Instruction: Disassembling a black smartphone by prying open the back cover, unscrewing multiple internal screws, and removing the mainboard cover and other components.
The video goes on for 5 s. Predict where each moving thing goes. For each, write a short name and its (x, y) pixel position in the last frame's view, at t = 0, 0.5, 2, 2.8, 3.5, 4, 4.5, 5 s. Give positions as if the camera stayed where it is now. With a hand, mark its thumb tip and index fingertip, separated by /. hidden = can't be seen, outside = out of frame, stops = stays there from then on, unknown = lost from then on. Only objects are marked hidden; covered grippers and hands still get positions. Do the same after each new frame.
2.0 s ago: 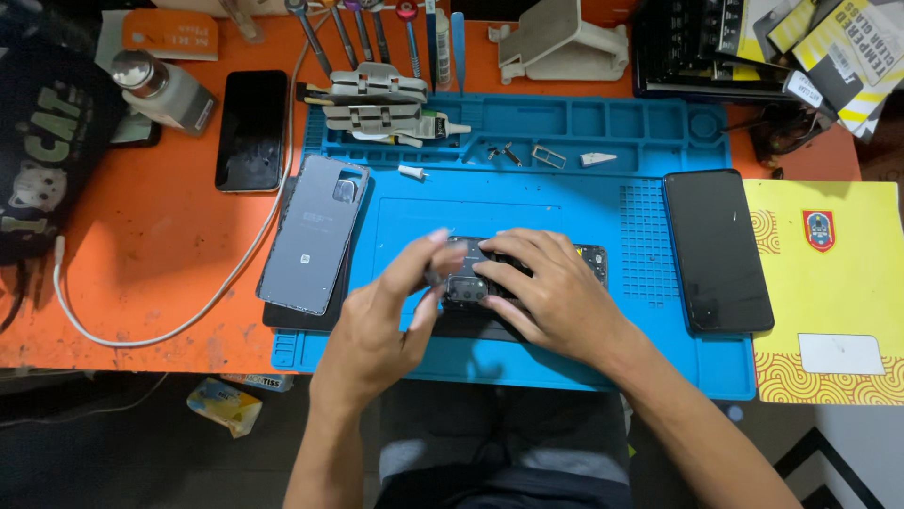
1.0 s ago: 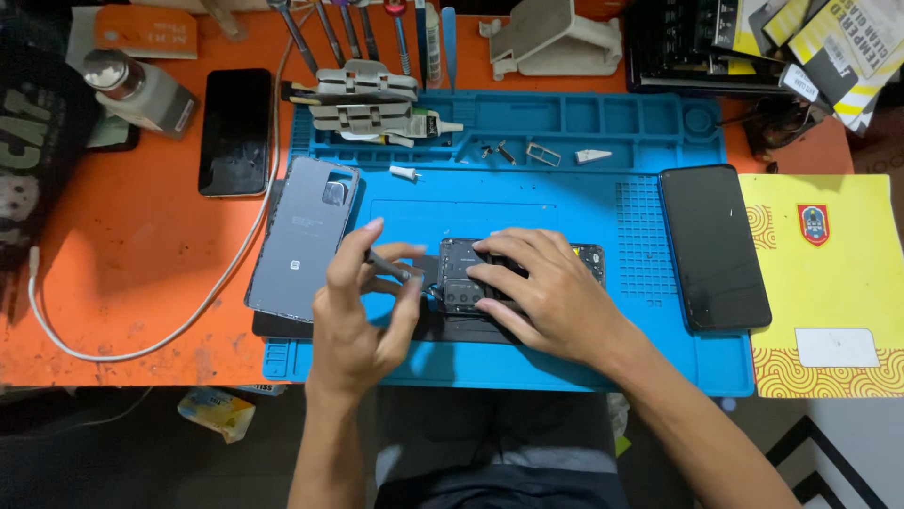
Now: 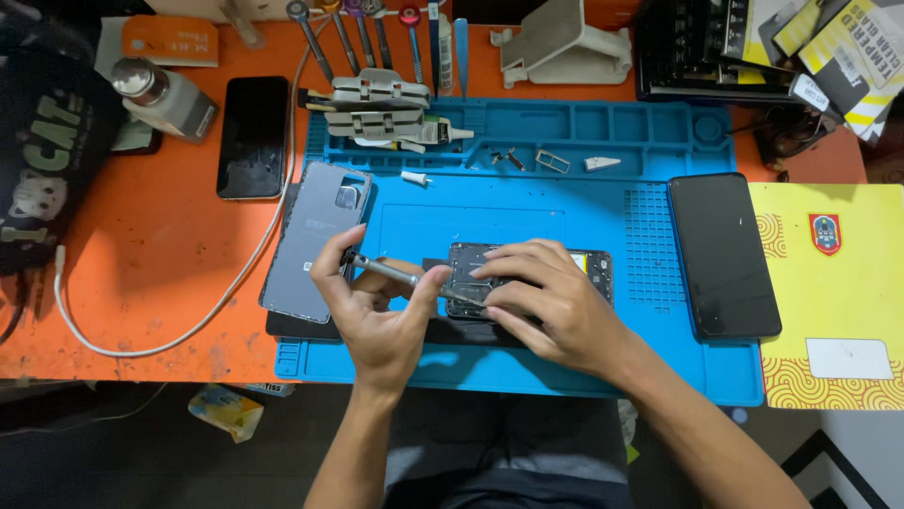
gray precision screwdriver: (410, 279) (423, 283) (458, 264) (427, 265) (433, 268) (417, 257) (407, 261) (412, 264)
left hand: (444, 271)/(359, 227) (465, 276)/(385, 234) (463, 262)/(469, 218) (452, 271)/(438, 220) (450, 266)/(445, 219) (431, 257)/(429, 205) (429, 251)/(366, 196) (438, 264)/(376, 209)
right hand: (484, 307)/(486, 309) (476, 323)/(505, 314) (483, 329)/(478, 260) (484, 325)/(478, 261) (483, 324)/(477, 261) (484, 311)/(477, 265) (485, 301)/(476, 276) (493, 287)/(489, 288)

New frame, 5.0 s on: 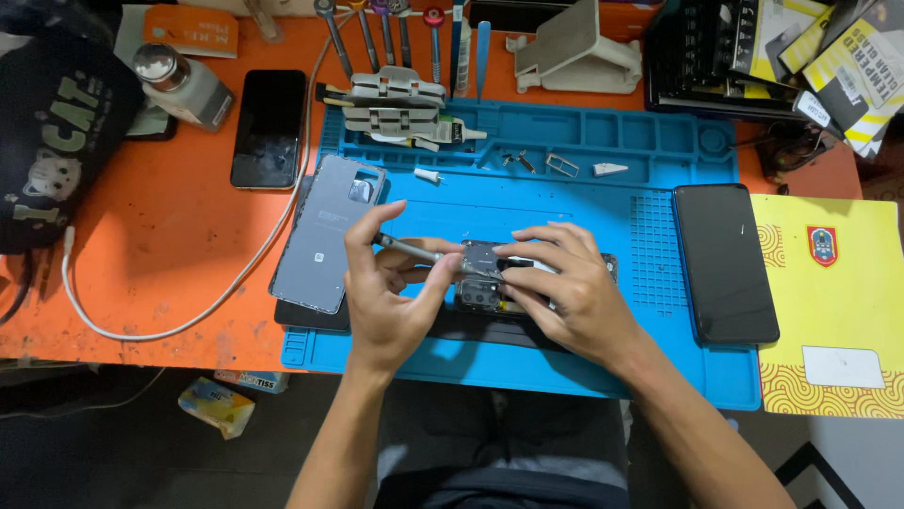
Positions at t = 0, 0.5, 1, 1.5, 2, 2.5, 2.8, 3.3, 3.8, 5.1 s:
gray precision screwdriver: (428, 256) (426, 255) (410, 249) (430, 248) (453, 241) (449, 241) (444, 240) (446, 242) (466, 226) (462, 251)
left hand: (453, 258)/(396, 201) (450, 260)/(394, 206) (430, 245)/(365, 196) (452, 246)/(419, 204) (474, 243)/(465, 198) (471, 243)/(461, 199) (466, 242)/(450, 199) (466, 245)/(453, 203) (475, 236)/(479, 174) (486, 235)/(472, 197)
right hand: (503, 283)/(500, 285) (511, 273)/(498, 266) (496, 302)/(495, 247) (492, 326)/(490, 255) (498, 323)/(488, 255) (500, 323)/(488, 255) (493, 324)/(490, 255) stops

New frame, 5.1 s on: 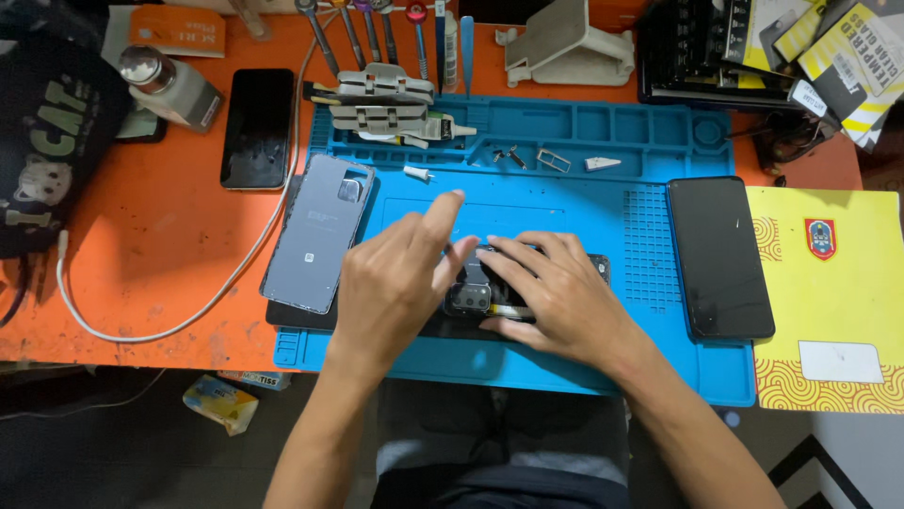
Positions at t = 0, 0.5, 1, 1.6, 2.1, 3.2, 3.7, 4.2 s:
gray precision screwdriver: (448, 252) (437, 243) (420, 241) (406, 238) (406, 235) (402, 237) (429, 251) (414, 247)
left hand: (472, 235)/(456, 197) (459, 243)/(451, 197) (442, 236)/(390, 177) (427, 227)/(379, 178) (428, 229)/(378, 179) (421, 230)/(366, 179) (446, 251)/(389, 202) (437, 244)/(388, 202)
right hand: (486, 327)/(483, 252) (488, 313)/(481, 256) (490, 291)/(490, 277) (494, 287)/(495, 276) (497, 285)/(493, 273) (497, 281)/(495, 274) (504, 276)/(505, 283) (499, 279)/(490, 252)

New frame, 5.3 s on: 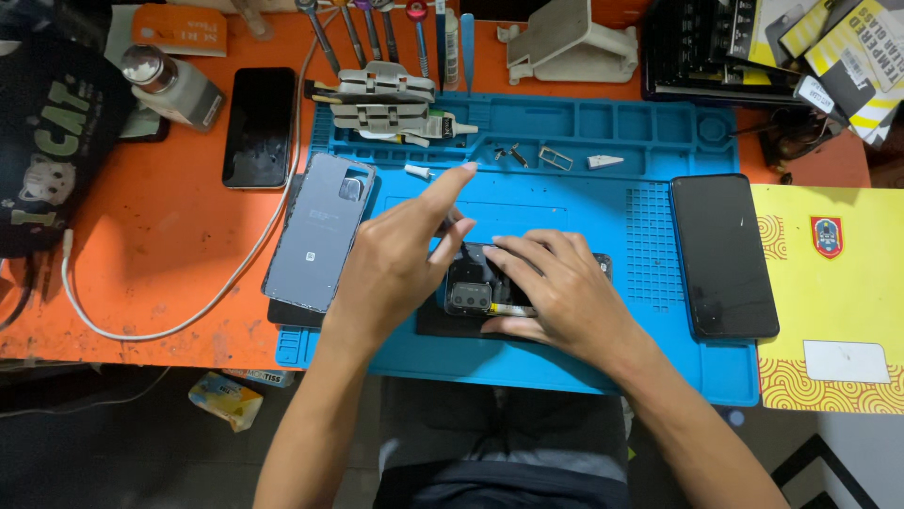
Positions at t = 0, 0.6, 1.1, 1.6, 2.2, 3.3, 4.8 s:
gray precision screwdriver: (455, 223) (450, 214) (452, 219) (446, 218) (439, 219) (445, 230) (483, 232)
left hand: (467, 222)/(472, 169) (469, 209)/(468, 155) (467, 220)/(476, 162) (458, 225)/(478, 155) (472, 216)/(450, 164) (477, 235)/(424, 169) (499, 223)/(501, 183)
right hand: (487, 326)/(491, 255) (484, 347)/(487, 255) (484, 343)/(488, 256) (486, 333)/(491, 256) (488, 307)/(489, 252) (511, 272)/(518, 280) (491, 325)/(516, 261)

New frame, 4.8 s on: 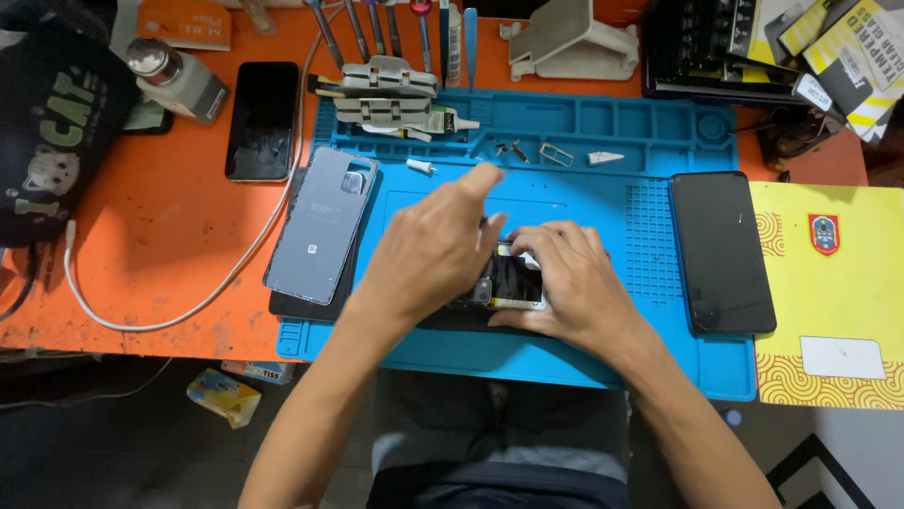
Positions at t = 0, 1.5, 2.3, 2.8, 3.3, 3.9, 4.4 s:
gray precision screwdriver: (483, 223) (475, 232) (457, 214) (448, 215) (443, 212) (444, 226) (456, 239)
left hand: (499, 215)/(501, 175) (492, 236)/(509, 180) (491, 215)/(464, 163) (484, 205)/(429, 148) (463, 211)/(419, 154) (465, 224)/(445, 167) (483, 244)/(474, 201)
right hand: (490, 318)/(515, 255) (488, 317)/(516, 270) (506, 278)/(506, 259) (506, 272)/(505, 256) (507, 274)/(510, 263) (490, 320)/(505, 265) (496, 319)/(505, 265)

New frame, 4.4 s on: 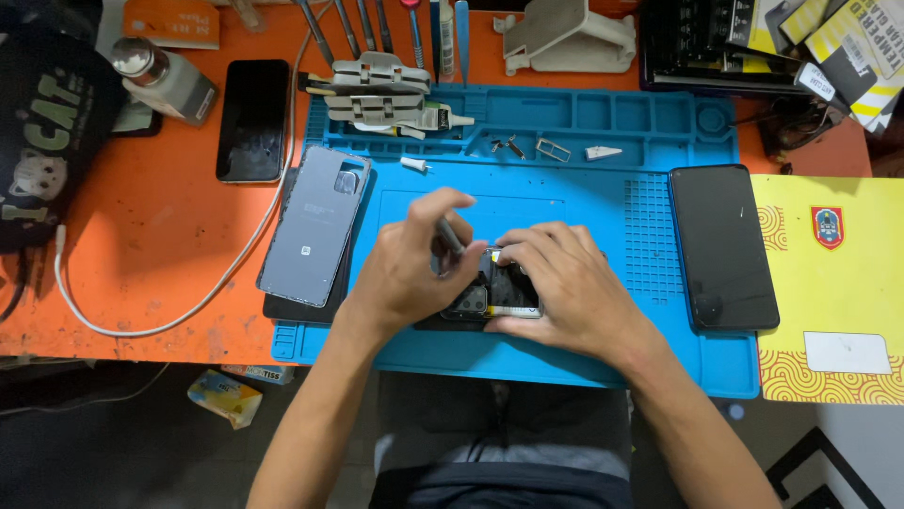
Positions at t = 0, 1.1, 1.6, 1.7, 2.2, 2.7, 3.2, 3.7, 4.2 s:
gray precision screwdriver: (452, 240) (475, 265) hidden hidden hidden (437, 247) (431, 244) stops
left hand: (480, 245)/(469, 202) (475, 274)/(501, 225) (500, 280)/(513, 240) (478, 266)/(499, 234) (480, 280)/(508, 230) (475, 236)/(429, 188) (459, 235)/(416, 194) (459, 231)/(418, 193) (445, 236)/(413, 198)
right hand: (494, 320)/(503, 265) (492, 322)/(504, 267) (486, 330)/(499, 254) (485, 336)/(500, 263) (491, 310)/(498, 272) (498, 291)/(498, 282) (511, 280)/(503, 280) stops

